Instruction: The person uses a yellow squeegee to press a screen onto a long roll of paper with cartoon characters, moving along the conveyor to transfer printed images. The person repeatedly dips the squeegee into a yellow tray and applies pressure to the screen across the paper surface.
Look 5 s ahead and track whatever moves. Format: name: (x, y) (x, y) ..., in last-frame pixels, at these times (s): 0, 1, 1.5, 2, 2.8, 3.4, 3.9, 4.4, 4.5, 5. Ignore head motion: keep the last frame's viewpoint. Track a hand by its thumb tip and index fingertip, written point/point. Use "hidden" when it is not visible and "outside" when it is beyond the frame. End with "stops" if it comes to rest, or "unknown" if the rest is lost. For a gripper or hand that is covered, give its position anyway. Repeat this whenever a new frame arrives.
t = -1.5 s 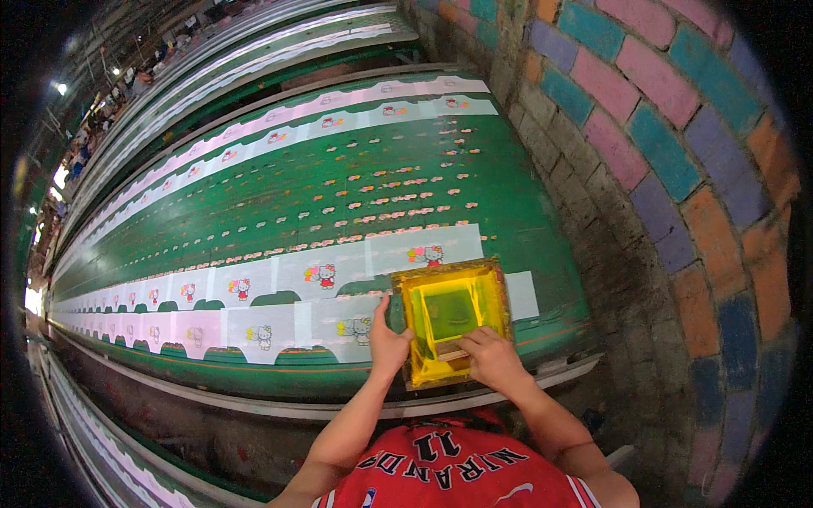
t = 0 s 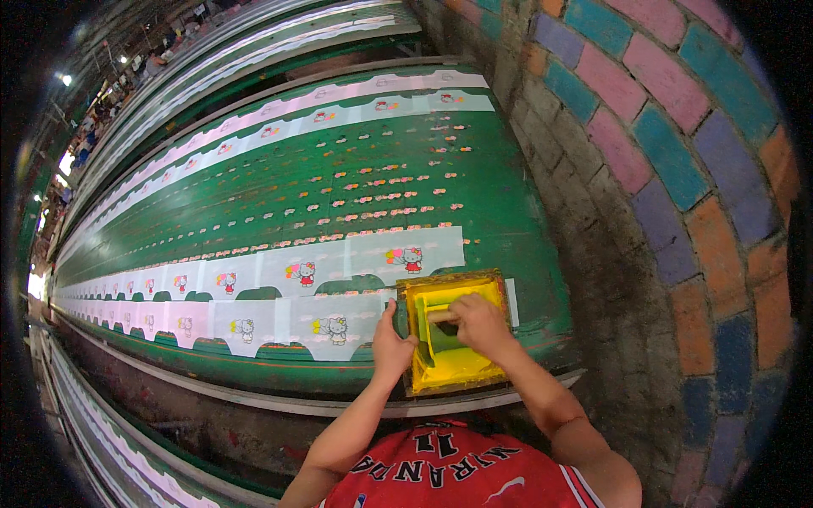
yellow-inked printing screen frame: (456, 330) (455, 330) (462, 328) (573, 308) (587, 251) (544, 144) (503, 81) (467, 65) (461, 64) (435, 57)
wooden squeegee: (448, 315) (454, 351) (467, 373) (575, 350) (603, 287) (569, 171) (532, 97) (493, 74) (487, 72) (461, 56)
left hand: (411, 336)/(389, 298) (413, 333)/(389, 295) (417, 332)/(392, 295) (540, 309)/(522, 273) (560, 267)/(534, 240) (525, 156)/(496, 138) (498, 93)/(472, 85) (460, 76)/(437, 72) (457, 72)/(432, 72) (445, 63)/(427, 68)
right hand: (462, 325)/(454, 312) (469, 361)/(459, 347) (496, 372)/(509, 346) (614, 318)/(611, 309) (622, 254)/(617, 244) (574, 139)/(569, 142) (522, 73)/(521, 78) (483, 56)/(482, 60) (474, 54)/(474, 58) (434, 46)/(434, 50)

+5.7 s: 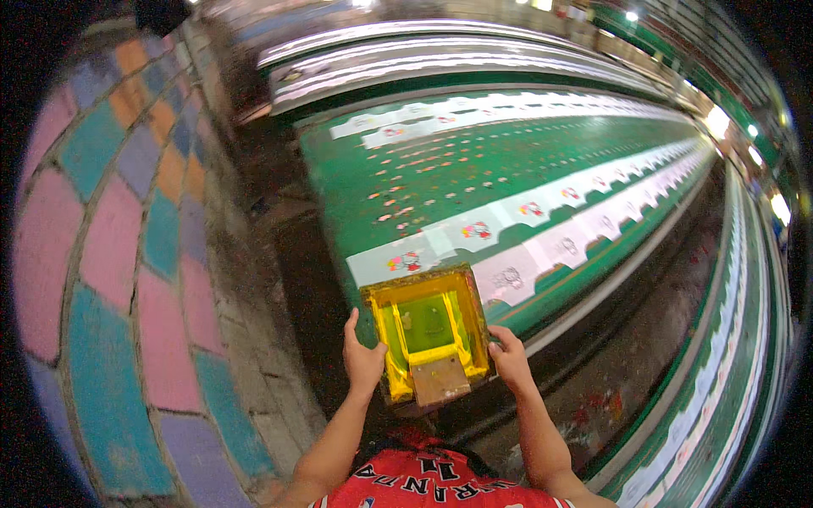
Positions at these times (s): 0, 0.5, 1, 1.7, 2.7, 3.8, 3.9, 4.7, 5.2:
yellow-inked printing screen frame: (428, 333) (426, 333) (424, 333) (426, 333) (499, 291) (501, 300) (501, 299) (557, 263) (557, 262)
wooden squeegee: (440, 380) (447, 369) (442, 368) (422, 328) (514, 307) (504, 294) (508, 301) (573, 271) (583, 280)
left hand: (384, 342)/(356, 308) (391, 347)/(363, 323) (387, 348)/(360, 325) (391, 350)/(362, 324) (469, 308)/(441, 285) (473, 315)/(444, 294) (472, 315)/(444, 294) (536, 275)/(512, 256) (537, 272)/(513, 255)
right hand: (492, 343)/(488, 327) (479, 330)/(476, 320) (456, 391)/(442, 372) (434, 334)/(425, 325) (525, 317)/(517, 304) (512, 296)/(504, 287) (518, 306)/(509, 296) (582, 277)/(576, 267) (593, 287)/(584, 275)

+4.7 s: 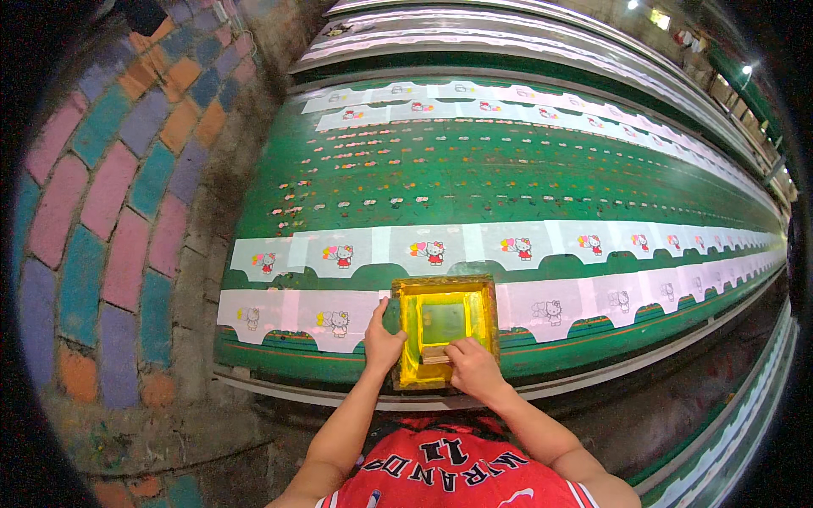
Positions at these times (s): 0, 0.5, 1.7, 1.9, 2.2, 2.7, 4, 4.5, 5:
yellow-inked printing screen frame: (445, 331) (444, 331) (485, 324) (528, 318) (540, 324) (541, 323) (542, 323) (589, 309) (606, 312)
wooden squeegee: (443, 354) (446, 373) (483, 350) (530, 341) (544, 344) (548, 342) (546, 355) (599, 337) (617, 335)
left hand: (402, 331)/(383, 297) (403, 329)/(383, 297) (441, 328)/(421, 294) (486, 326)/(467, 292) (503, 328)/(483, 296) (505, 328)/(486, 297) (506, 323)/(486, 293) (558, 316)/(541, 287) (580, 315)/(565, 287)
right hand: (455, 368)/(449, 353) (458, 389)/(449, 370) (496, 360)/(488, 348) (539, 352)/(534, 340) (554, 351)/(549, 341) (559, 348)/(554, 339) (556, 360)/(550, 350) (607, 342)/(604, 333) (624, 339)/(621, 331)

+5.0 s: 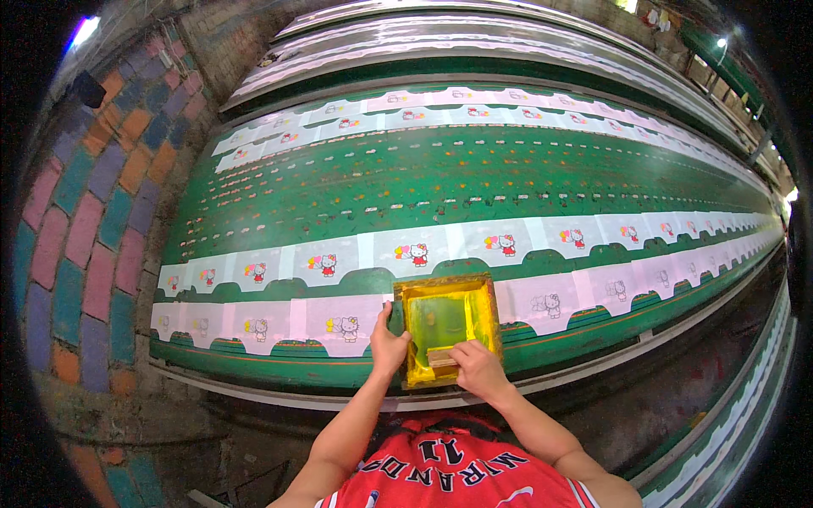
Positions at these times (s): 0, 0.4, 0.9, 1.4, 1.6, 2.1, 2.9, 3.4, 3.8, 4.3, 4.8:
yellow-inked printing screen frame: (448, 330) (450, 331) (451, 330) (452, 331) (453, 327) (541, 315) (539, 318) (541, 317) (593, 302) (604, 302) (606, 303)
wooden squeegee: (448, 359) (454, 372) (448, 343) (449, 351) (453, 354) (549, 336) (546, 328) (550, 344) (603, 319) (621, 319) (610, 297)
left hand: (407, 333)/(387, 302) (408, 333)/(388, 303) (412, 333)/(392, 302) (411, 335)/(391, 303) (414, 334)/(394, 302) (503, 322)/(483, 290) (502, 324)/(484, 292) (504, 323)/(485, 292) (562, 309)/(545, 281) (579, 308)/(561, 282) (582, 310)/(563, 283)
right hand: (461, 365)/(454, 356) (467, 382)/(456, 370) (460, 350)/(450, 338) (458, 354)/(450, 345) (467, 363)/(457, 352) (559, 344)/(551, 334) (556, 335)/(549, 322) (559, 348)/(551, 337) (612, 327)/(607, 317) (628, 327)/(624, 317) (617, 301)/(612, 294)

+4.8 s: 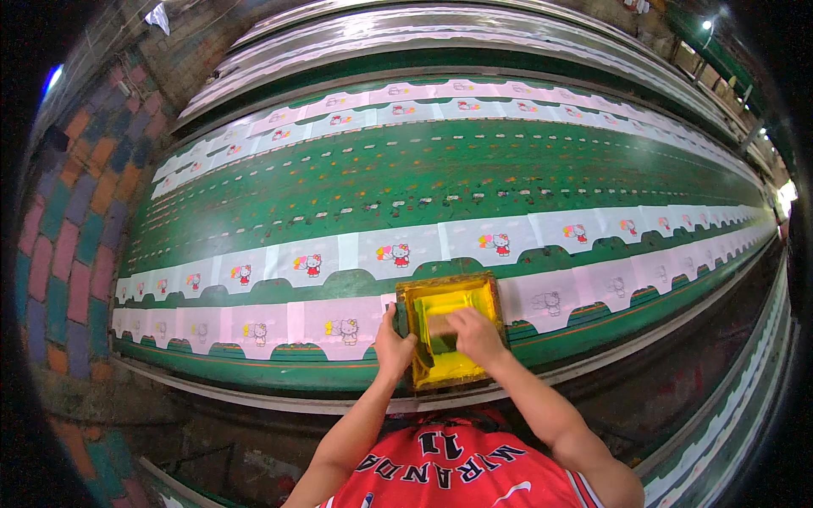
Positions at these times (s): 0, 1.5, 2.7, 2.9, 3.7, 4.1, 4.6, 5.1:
yellow-inked printing screen frame: (452, 330) (536, 317) (547, 310) (582, 300) (597, 299) (601, 299) (600, 301) (640, 284)
wooden squeegee: (448, 325) (557, 341) (561, 333) (596, 320) (616, 317) (613, 314) (612, 312) (653, 298)
left hand: (412, 336)/(389, 305) (502, 323)/(479, 293) (515, 316)/(494, 286) (553, 307)/(536, 277) (574, 306)/(556, 278) (578, 306)/(559, 279) (576, 308)/(557, 282) (621, 291)/(608, 265)
right hand: (460, 331)/(452, 322) (568, 348)/(560, 338) (572, 340)/(565, 331) (604, 325)/(600, 318) (622, 322)/(618, 316) (620, 317)/(616, 310) (618, 313)/(613, 306) (659, 302)/(655, 294)

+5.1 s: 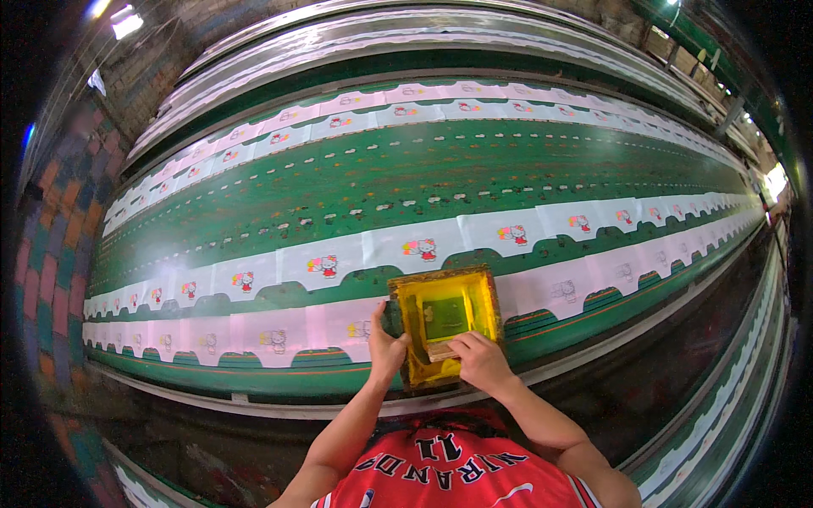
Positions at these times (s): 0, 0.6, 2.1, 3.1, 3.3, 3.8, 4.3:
yellow-inked printing screen frame: (446, 326) (471, 325) (551, 305) (554, 305) (552, 306) (589, 287) (609, 287)
wooden squeegee: (448, 351) (482, 354) (565, 326) (553, 274) (561, 315) (607, 306) (626, 302)
left hand: (405, 334)/(381, 302) (431, 334)/(408, 303) (519, 314)/(497, 285) (523, 313)/(502, 286) (522, 315)/(500, 288) (565, 299)/(547, 273) (589, 293)/(572, 270)
right hand: (462, 356)/(451, 346) (494, 362)/(486, 351) (575, 331)/(568, 322) (562, 277)/(557, 272) (569, 317)/(563, 310) (614, 310)/(610, 302) (631, 305)/(627, 299)

